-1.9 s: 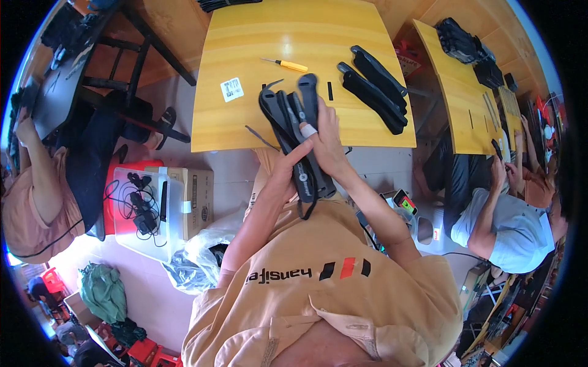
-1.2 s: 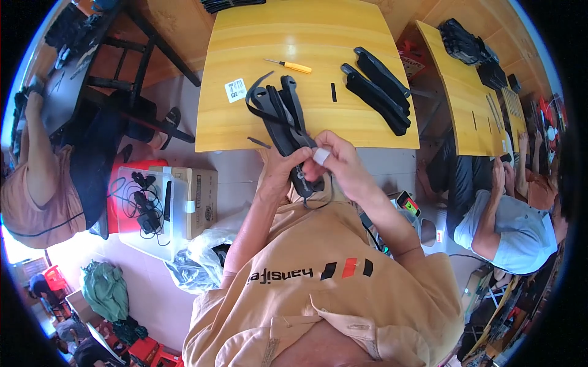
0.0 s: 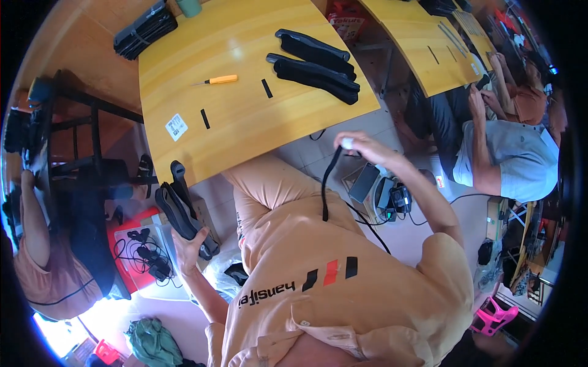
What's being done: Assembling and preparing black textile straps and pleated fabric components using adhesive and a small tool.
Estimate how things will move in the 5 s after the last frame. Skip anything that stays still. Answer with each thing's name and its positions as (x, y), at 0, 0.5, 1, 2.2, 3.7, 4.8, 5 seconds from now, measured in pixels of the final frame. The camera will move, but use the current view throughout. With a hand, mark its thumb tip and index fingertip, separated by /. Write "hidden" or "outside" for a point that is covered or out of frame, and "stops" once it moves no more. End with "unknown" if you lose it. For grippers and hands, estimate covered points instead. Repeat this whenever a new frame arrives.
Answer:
bundle of black straps: (184, 211) (192, 215) (233, 144) (320, 79) (305, 75) (286, 52) (283, 57)
thin stack of black straps: hidden hidden hidden hidden (349, 88) (330, 94) (327, 99)
left hand: (206, 228)/(194, 217) (214, 231)/(201, 219) (258, 160)/(252, 141) (317, 82)/(324, 92) (339, 97)/(345, 79) (317, 46)/(307, 48) (311, 49)/(308, 54)
right hand: (340, 145)/(338, 151) (320, 131)/(320, 120) (329, 106)/(317, 101) (305, 38)/(303, 29) (354, 91)/(360, 78) (354, 95)/(351, 88) (358, 94)/(352, 82)

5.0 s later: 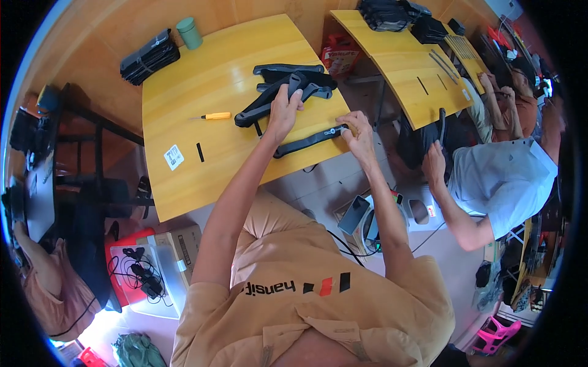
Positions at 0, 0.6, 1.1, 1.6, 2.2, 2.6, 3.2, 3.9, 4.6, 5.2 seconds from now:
bundle of black straps: (274, 97) (266, 114) (256, 100) (277, 96) (286, 84) (281, 82) (284, 95) (290, 100) (293, 91) (288, 82)
thin stack of black straps: (311, 140) (300, 121) (300, 121) (300, 121) (300, 121) (300, 121) (300, 121) (300, 121) (300, 121) (291, 103)
thick stack of black straps: hidden (314, 97) (279, 94) (183, 114) (265, 156) (277, 142) (266, 136) (274, 133) (273, 145) (200, 223)
left hand: (300, 90)/(297, 94) (318, 105)/(312, 92) (291, 99)/(282, 91) (207, 119)/(197, 111) (297, 134)/(297, 131) (303, 122)/(304, 112) (304, 117)/(301, 88) (313, 123)/(321, 94) (317, 123)/(307, 93) (195, 198)/(194, 189)
right hand: (344, 132)/(340, 121) (290, 121)/(281, 91) (291, 111)/(287, 95) (297, 109)/(293, 86) (306, 97)/(299, 78) (308, 103)/(292, 74) (356, 110)/(350, 97) (346, 76)/(336, 67) (346, 90)/(345, 72) (321, 110)/(313, 90)

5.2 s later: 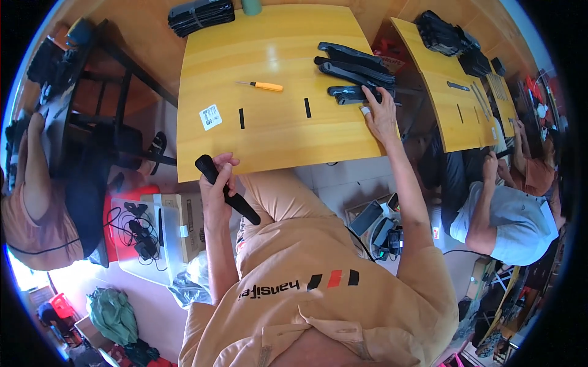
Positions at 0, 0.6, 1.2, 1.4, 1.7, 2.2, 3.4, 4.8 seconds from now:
yellow-handled awl: (266, 86) (266, 86) (266, 86) (266, 86) (266, 86) (254, 82) (298, 261) (297, 164)
thick stack of black straps: (228, 191) (261, 157) (281, 179) (279, 170) (272, 173) (227, 152) (223, 127) (196, 129)
left hand: (229, 163)/(229, 154) (248, 145)/(263, 135) (313, 208)/(317, 201) (314, 196)/(317, 193) (288, 194)/(293, 191) (226, 158)/(231, 138) (237, 142)/(252, 133) (218, 148)/(231, 136)
right hand: (368, 108)/(366, 87) (285, 184)/(270, 161) (260, 201)/(252, 189) (274, 196)/(264, 185) (277, 191)/(264, 188) (259, 85)/(257, 81) (297, 283)/(289, 274) (287, 190)/(271, 177)

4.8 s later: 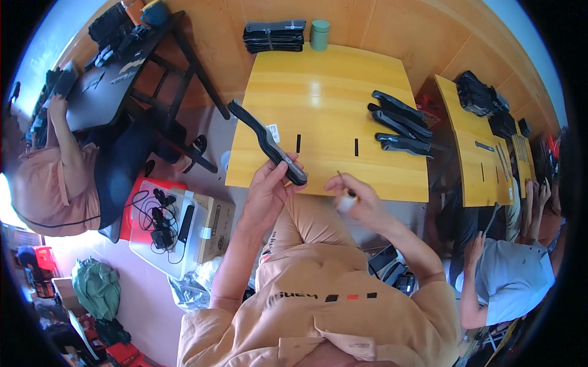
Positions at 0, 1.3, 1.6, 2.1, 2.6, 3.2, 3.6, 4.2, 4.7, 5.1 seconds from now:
yellow-handled awl: (347, 191) (382, 201) (377, 191) (372, 192) (366, 192) (366, 192) (372, 209) (372, 207) (379, 214) (378, 214)
thick stack of black straps: (266, 140) (311, 124) (319, 119) (322, 118) (316, 121) (314, 132) (313, 135) (322, 138) stops
left hand: (283, 162)/(294, 155) (340, 163)/(339, 145) (351, 163)/(349, 144) (354, 167)/(350, 147) (349, 167)/(345, 147) (346, 170)/(344, 155) (348, 174)/(345, 164) (351, 178)/(349, 168) stops
right hand: (334, 212)/(322, 198) (367, 200)/(356, 173) (373, 196)/(365, 166) (372, 196)/(362, 171) (368, 197)/(360, 167) (365, 198)/(359, 169) (368, 208)/(355, 172) (369, 209)/(356, 178) stops

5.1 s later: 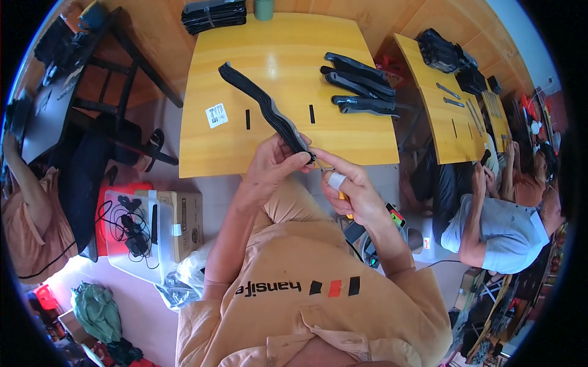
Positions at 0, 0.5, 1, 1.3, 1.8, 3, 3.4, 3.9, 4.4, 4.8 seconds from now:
yellow-handled awl: (340, 193) (326, 173) (335, 188) (326, 177) (339, 195) (329, 191) (337, 190) (330, 186) (340, 197) (347, 206)
thick stack of black straps: (268, 108) (272, 109) (276, 111) (269, 121) (287, 112) (317, 139) (319, 146) (307, 163) (302, 149) (316, 163)
single black strap with logo: hidden hidden hidden hidden hidden hidden hidden (318, 198) (314, 188) (324, 176)
left hand: (309, 153)/(307, 141) (307, 154)/(307, 142) (306, 154)/(307, 144) (305, 153)/(304, 158) (304, 160)/(310, 162) (310, 196)/(309, 201) (315, 196)/(318, 202) (309, 181)/(312, 202) (308, 174)/(311, 191) (281, 197)/(282, 221)
right hand: (333, 184)/(315, 152) (332, 180)/(316, 146) (331, 183)/(313, 153) (332, 181)/(316, 153) (332, 185)/(312, 159) (322, 202)/(319, 196) (325, 202)/(323, 205) (326, 197)/(328, 202) (313, 193)/(322, 193) (350, 160)/(342, 169)

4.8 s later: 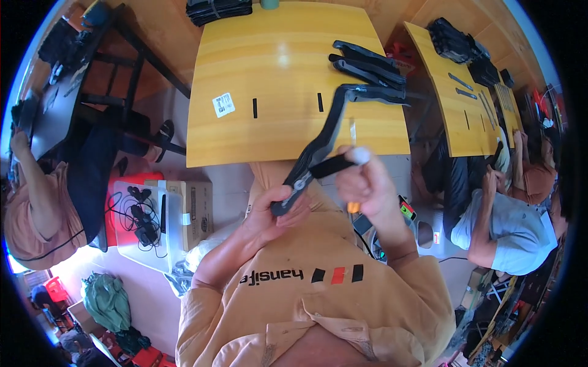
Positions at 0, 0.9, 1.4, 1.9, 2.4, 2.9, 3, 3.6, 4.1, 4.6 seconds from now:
yellow-handled awl: (353, 197) (424, 85) (403, 114) (353, 158) (352, 157) (343, 114) (342, 104) (337, 89) stops
thick stack of black straps: (317, 151) (211, 136) (211, 130) stops
single black strap with logo: (329, 166) (370, 38) (333, 85) (267, 147) (286, 143) (283, 104) (285, 97) stops
left hand: (284, 187)/(285, 211) (220, 148)/(241, 162) (225, 164)/(244, 192) (280, 139)/(294, 139) (269, 135)/(276, 131) (253, 104)/(255, 102) (255, 96)/(257, 95) stops
right hand: (356, 149)/(347, 159) (406, 84)/(400, 74) (389, 106)/(382, 90) (336, 160)/(332, 137) (336, 143)/(336, 143) (327, 100)/(329, 101) (325, 95)/(327, 96) stops

